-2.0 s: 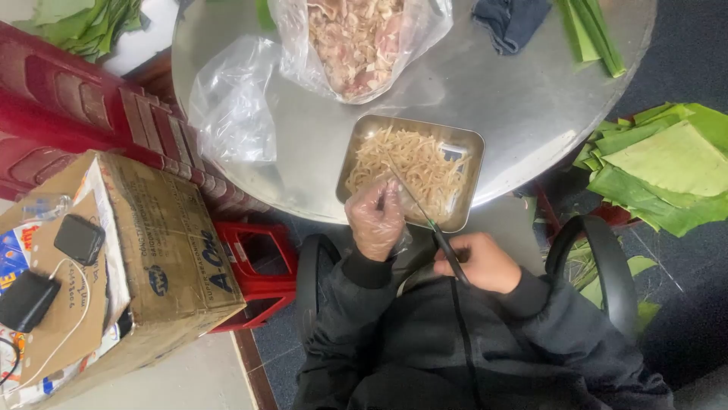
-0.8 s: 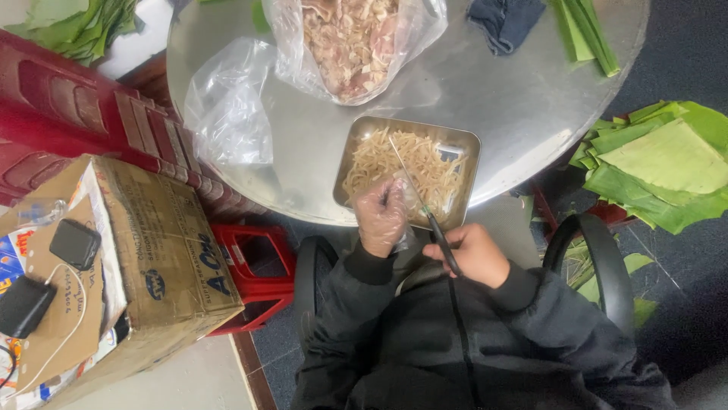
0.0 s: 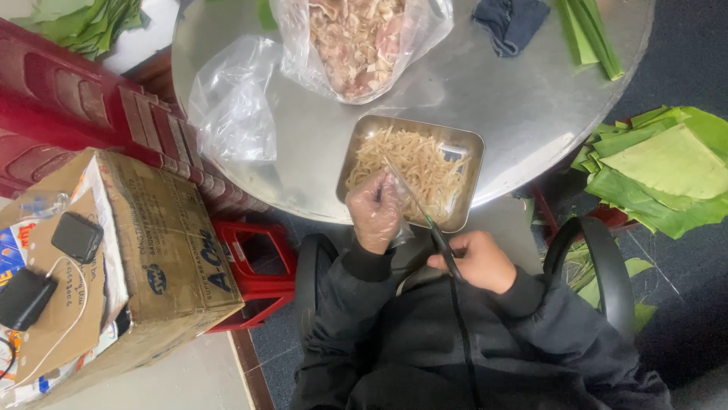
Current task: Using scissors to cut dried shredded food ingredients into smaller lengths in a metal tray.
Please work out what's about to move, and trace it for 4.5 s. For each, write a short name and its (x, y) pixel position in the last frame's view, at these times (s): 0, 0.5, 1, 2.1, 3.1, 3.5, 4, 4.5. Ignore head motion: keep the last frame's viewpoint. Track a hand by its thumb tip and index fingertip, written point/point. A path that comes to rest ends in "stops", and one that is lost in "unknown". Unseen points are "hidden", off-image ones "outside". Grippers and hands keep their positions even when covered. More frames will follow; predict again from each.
small pork skin scrap: (389, 178) (398, 178) (414, 183) (390, 178) (401, 182) (403, 181) (408, 188) (397, 180)
left hand: (387, 177)/(394, 192) (401, 189)/(401, 203) (415, 199)/(414, 212) (392, 173)/(403, 193) (404, 186)/(406, 182) (398, 186)/(402, 180) (405, 194)/(412, 196) (396, 190)/(402, 188)

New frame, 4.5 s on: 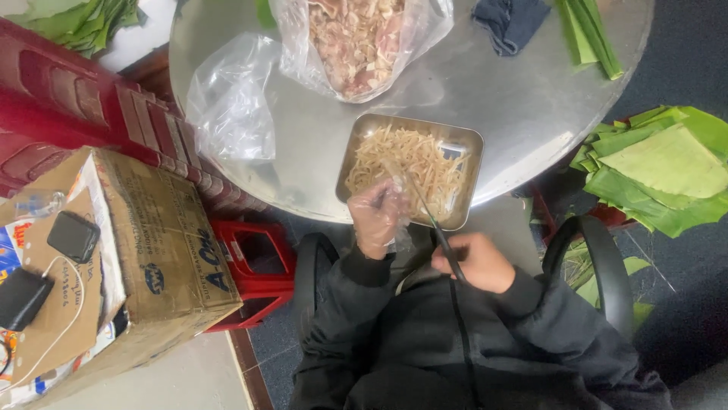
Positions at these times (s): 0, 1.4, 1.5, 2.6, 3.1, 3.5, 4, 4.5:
black-handled scissors: (436, 225) (425, 228) (424, 228) (424, 230) (421, 222) (423, 226) (423, 226) (428, 229)
left hand: (394, 188)/(400, 186) (399, 192)/(402, 178) (402, 192)/(402, 176) (388, 185)/(387, 177) (404, 179)/(397, 172) (396, 176)/(394, 173) (399, 178)/(391, 170) (377, 152)/(371, 146)
right hand: (428, 263)/(436, 262) (424, 270)/(439, 273) (425, 271)/(440, 274) (424, 274)/(446, 284) (418, 261)/(431, 268) (422, 265)/(439, 274) (424, 266)/(441, 275) (431, 267)/(445, 279)

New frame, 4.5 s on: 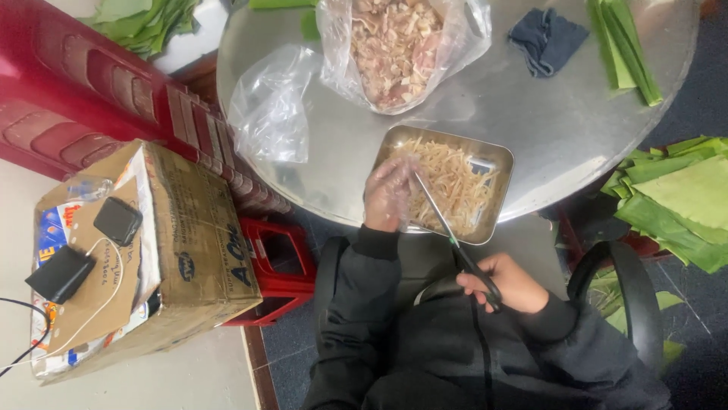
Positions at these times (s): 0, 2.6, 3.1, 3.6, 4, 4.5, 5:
black-handled scissors: (454, 243) hidden hidden (673, 207) (681, 205) (683, 196) (680, 196)
broad tan pork skin slab: hidden hidden outside (368, 1) (375, 22) stops
left hand: (410, 163)/(405, 156) (363, 26)/(361, 18) outside (367, 32)/(378, 29) (423, 24)/(423, 27) (410, 38)/(417, 34) (436, 77)/(422, 77)

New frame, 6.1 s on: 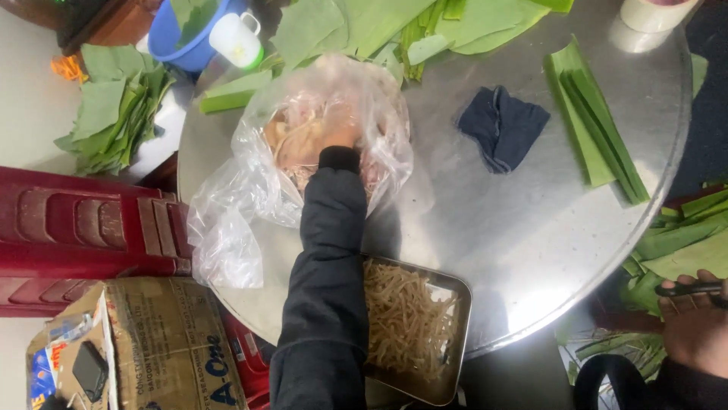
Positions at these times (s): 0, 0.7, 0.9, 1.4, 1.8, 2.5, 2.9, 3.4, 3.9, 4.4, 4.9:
black-handled scissors: (694, 289) (709, 297) (699, 294) (702, 291) (700, 300) (703, 303) outside outside (335, 321) (334, 253) (334, 233)
pale pork skin strip: hidden hidden hidden hidden (329, 178) (331, 201) (321, 250) (319, 360) (301, 244) (296, 179) (314, 178)
left hand: (349, 107)/(351, 103) (351, 128)/(351, 127) (343, 117)/(338, 104) (337, 161)/(321, 154) (304, 201)/(305, 170) (298, 206)/(306, 197) (281, 271)/(299, 245) (283, 366)/(294, 355) (265, 257)/(278, 255) (269, 185)/(279, 183) (292, 180)/(299, 179)
right hand: (727, 285)/(703, 276) outside/(698, 284) (721, 285)/(690, 281) (719, 282)/(692, 279) outside/(698, 283) outside/(693, 281) outside outside (339, 338)/(347, 353) (334, 264)/(341, 285) (329, 241)/(339, 265)

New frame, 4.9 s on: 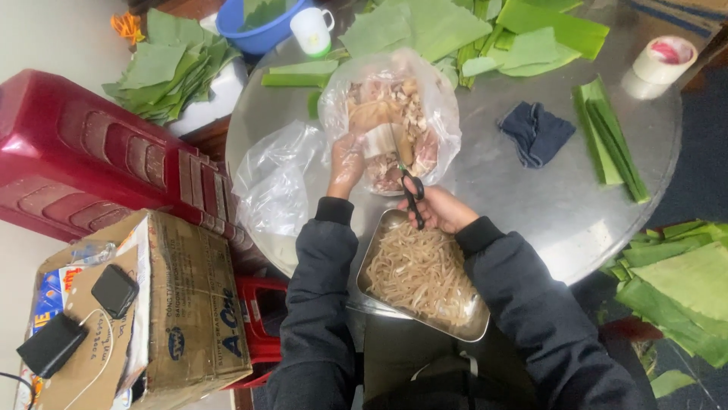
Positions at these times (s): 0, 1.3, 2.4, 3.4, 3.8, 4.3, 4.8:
black-handled scissors: (405, 174) (459, 290) (448, 312) (448, 321) (446, 320) (440, 316) (436, 314)
pale pork skin strip: (379, 140) (385, 227) (411, 269) (411, 284) (410, 281) (409, 291) (404, 287)
left hand: (361, 136)/(363, 139) (363, 234)/(378, 227) (413, 270)/(414, 254) (416, 275)/(411, 296) (415, 272)/(412, 288) (417, 278)/(411, 298) (411, 275)/(407, 294)
right hand: (403, 178)/(399, 206) (452, 335)/(469, 333) (443, 348)/(448, 349) (448, 368)/(446, 363) (444, 367)/(444, 367) (441, 373)/(438, 361) (438, 368)/(434, 363)

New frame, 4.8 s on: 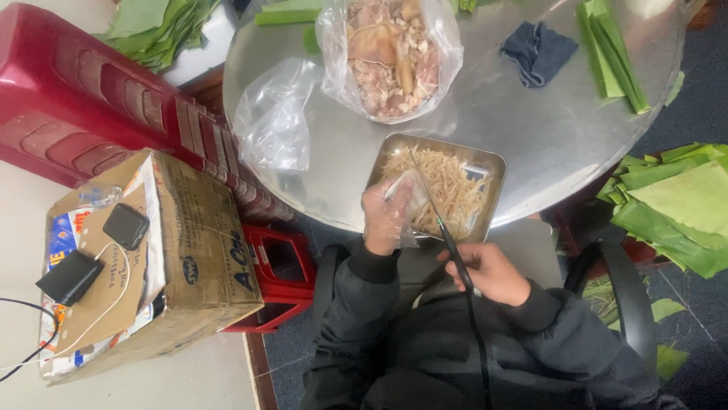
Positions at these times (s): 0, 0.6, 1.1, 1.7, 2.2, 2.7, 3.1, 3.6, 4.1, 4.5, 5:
black-handled scissors: (440, 221) (441, 222) (442, 226) (445, 228) (446, 222) (442, 236) (443, 234) (442, 238) (442, 235) (439, 233) (443, 221)
pale pork skin strip: (409, 190) (409, 189) (415, 198) (417, 197) (423, 201) (411, 196) (411, 196) (406, 196) (409, 196) (408, 194) (420, 201)
left hand: (416, 177)/(413, 197) (402, 174)/(410, 191) (413, 182)/(417, 191) (412, 184)/(416, 192) (419, 189)/(421, 187) (403, 187)/(408, 190) (407, 183)/(411, 185) (401, 183)/(408, 186) (404, 183)/(408, 186) (402, 180)/(407, 181) (413, 190)/(418, 190)
right hand: (443, 267)/(439, 267) (443, 267)/(444, 271) (441, 268)/(441, 267) (439, 267)/(441, 267) (440, 259)/(443, 267) (443, 279)/(444, 276) (445, 278)/(443, 274) (446, 280)/(443, 276) (443, 277)/(443, 277) (439, 275)/(444, 281) (442, 263)/(444, 265)

